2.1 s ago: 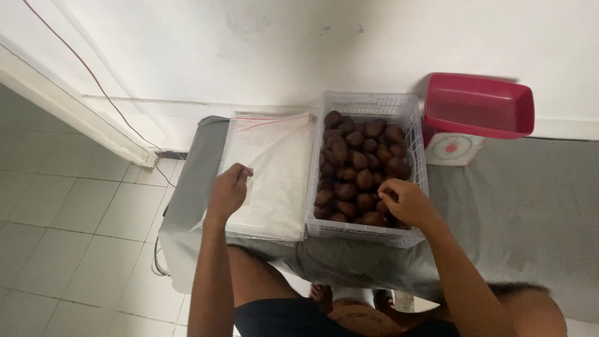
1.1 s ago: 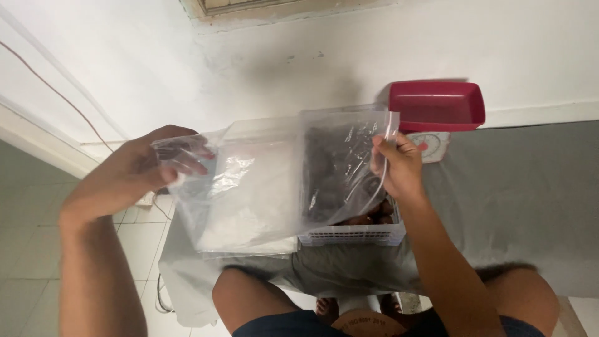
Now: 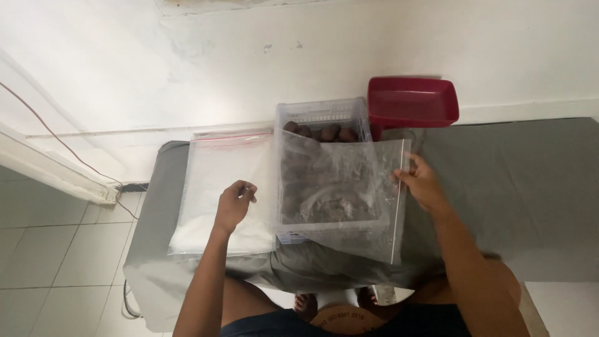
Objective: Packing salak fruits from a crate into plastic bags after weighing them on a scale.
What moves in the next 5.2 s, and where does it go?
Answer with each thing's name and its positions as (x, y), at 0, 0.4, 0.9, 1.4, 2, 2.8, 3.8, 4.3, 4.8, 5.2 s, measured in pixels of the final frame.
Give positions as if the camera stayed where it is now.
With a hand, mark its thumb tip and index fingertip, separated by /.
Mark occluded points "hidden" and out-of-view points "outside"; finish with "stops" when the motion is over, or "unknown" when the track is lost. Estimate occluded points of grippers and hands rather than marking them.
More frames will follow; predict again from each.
clear zip plastic bag: (332, 195) (327, 186) (328, 181) (329, 186) (326, 178) (336, 152) (340, 167) (346, 168) (341, 168) (334, 168)
left hand: (252, 188)/(253, 189) (246, 190)/(244, 193) (244, 182)/(241, 184) (370, 191)/(353, 173) (312, 167)/(321, 163) (287, 198)/(288, 197) (291, 174)/(290, 185) (293, 167)/(296, 169) (289, 175)/(287, 172) (278, 179)/(271, 179)
right hand: (397, 172)/(405, 157) (394, 162)/(393, 160) (396, 162)/(398, 166) (372, 160)/(367, 167) (376, 182)/(385, 164) (406, 143)/(403, 138) (401, 158)/(403, 171) (407, 154)/(409, 166) (410, 160)/(406, 162) (399, 169)/(399, 157)

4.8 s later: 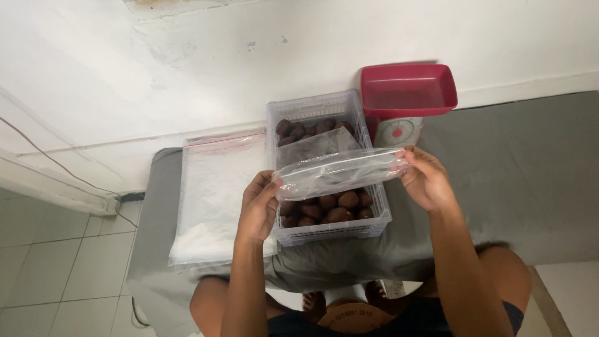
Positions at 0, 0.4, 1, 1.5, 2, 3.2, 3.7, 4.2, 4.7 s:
clear zip plastic bag: (335, 167) (328, 167) (219, 176) (157, 204) (178, 210) (215, 206) stops
brown salak fruit: hidden hidden hidden hidden hidden hidden hidden (323, 179) (353, 145)
left hand: (281, 179)/(279, 176) (270, 183)/(263, 184) (113, 225)/(106, 232) (71, 285)/(16, 238) (66, 177)/(77, 177) (253, 281)/(239, 249) (277, 249)/(267, 229) (295, 166)/(285, 157) (292, 163)/(289, 157)
right hand: (406, 153)/(402, 156) (396, 163)/(395, 151) (305, 118)/(305, 113) (249, 160)/(242, 153) (255, 167)/(255, 145) (247, 141)/(247, 135) (314, 167)/(312, 159) (317, 190)/(333, 177) (348, 156)/(351, 133)

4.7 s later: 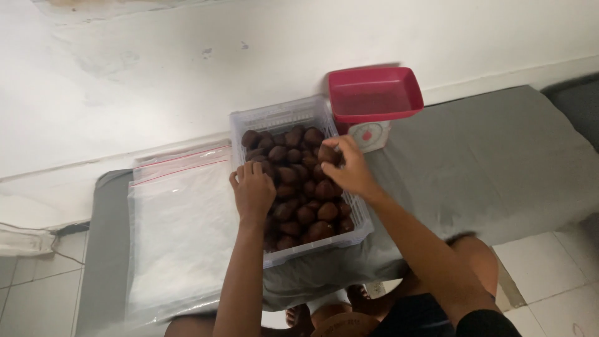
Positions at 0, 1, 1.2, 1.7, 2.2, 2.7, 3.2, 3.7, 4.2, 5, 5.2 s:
red scale tray: (374, 94) (374, 94) (374, 94) (380, 153) (379, 153) (379, 153) (379, 153) (373, 153) (435, 103) (387, 80) (391, 74)
brown salak fruit: (328, 154) (376, 112) (376, 112) (376, 112) hidden hidden hidden hidden hidden hidden hidden
left hand: (264, 177)/(260, 170) (264, 177)/(259, 173) (264, 179)/(257, 171) (260, 180)/(257, 172) (275, 171)/(282, 163) (428, 187)/(436, 170) (350, 166)/(347, 154) (353, 162)/(344, 147) (368, 114)/(346, 92) (346, 102)/(351, 95) (348, 88)/(353, 91)
right hand: (324, 166)/(324, 142) (335, 150)/(333, 147) (343, 146)/(349, 135) (406, 133)/(411, 128) (561, 269)/(557, 264) (566, 282)/(566, 281) (480, 191)/(478, 186) (410, 142)/(408, 141) (473, 114)/(464, 117) (419, 106)/(412, 110) (418, 107)/(413, 110)

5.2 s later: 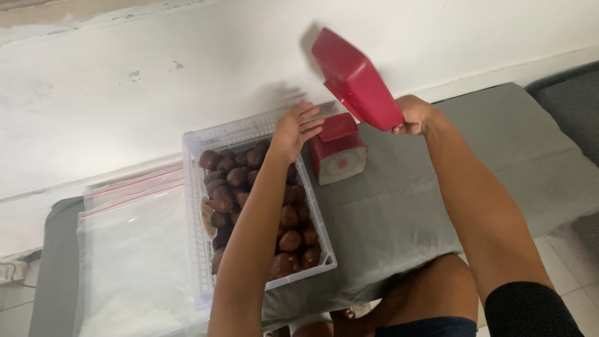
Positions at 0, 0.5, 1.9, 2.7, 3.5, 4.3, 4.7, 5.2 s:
red scale tray: (357, 81) (339, 111) stops
brown salak fruit: hidden hidden hidden (271, 185) (332, 108) (315, 116) stops
brown salak fruit: hidden hidden hidden hidden (244, 205) (246, 202) (245, 202) (351, 100)
left hand: (301, 103)/(311, 104) (299, 91)/(287, 105) (288, 115)/(282, 117) (219, 217)/(225, 206) (199, 212)/(206, 207) (221, 211)/(227, 204) (231, 214)/(229, 200) (229, 212)/(231, 199)
right hand: (387, 115)/(383, 119) (381, 99)/(384, 107) (381, 98)/(389, 101) (273, 211)/(275, 189) (327, 113)/(329, 100) (262, 214)/(249, 192) (249, 216)/(239, 195) (345, 107)/(349, 90)

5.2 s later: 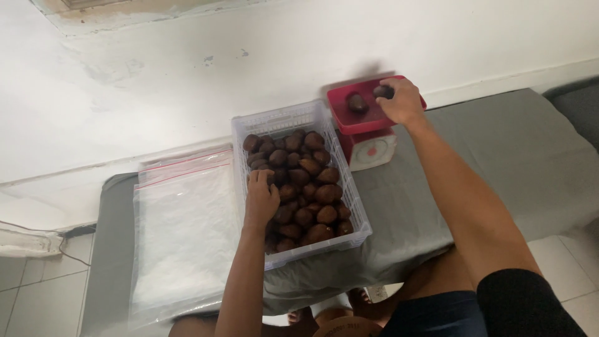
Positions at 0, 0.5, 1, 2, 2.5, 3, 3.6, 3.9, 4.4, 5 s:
brown salak fruit: (383, 92) (379, 97) (374, 103) stops
brown salak fruit: (299, 176) (299, 176) (295, 175) (390, 99) stops
brown salak fruit: hidden hidden hidden hidden hidden (308, 191) (310, 192) (310, 192) (345, 124) (353, 114)
right hand: (377, 99)/(381, 84) (352, 108)/(348, 109) (296, 185)/(296, 167) (399, 91)/(403, 85) (312, 189)/(308, 173) (309, 202)/(313, 186) (307, 195)/(313, 195) (309, 196)/(314, 197) (347, 109)/(342, 107) (386, 88)/(385, 81)

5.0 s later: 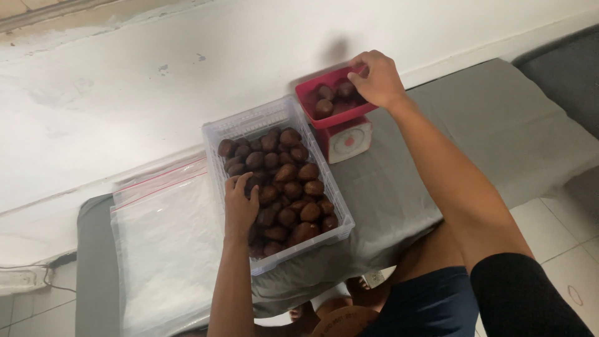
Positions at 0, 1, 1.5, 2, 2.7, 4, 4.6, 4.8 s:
brown salak fruit: hidden (302, 134) (343, 102) stops
left hand: (255, 187)/(251, 173) (262, 187)/(261, 189) stops
right hand: (352, 75)/(350, 69) (293, 143)/(299, 120) (356, 83)/(355, 76) (357, 88)/(355, 84) (342, 95)/(337, 89) (342, 90)/(341, 85) (347, 89)/(346, 82) (345, 97)/(351, 89)

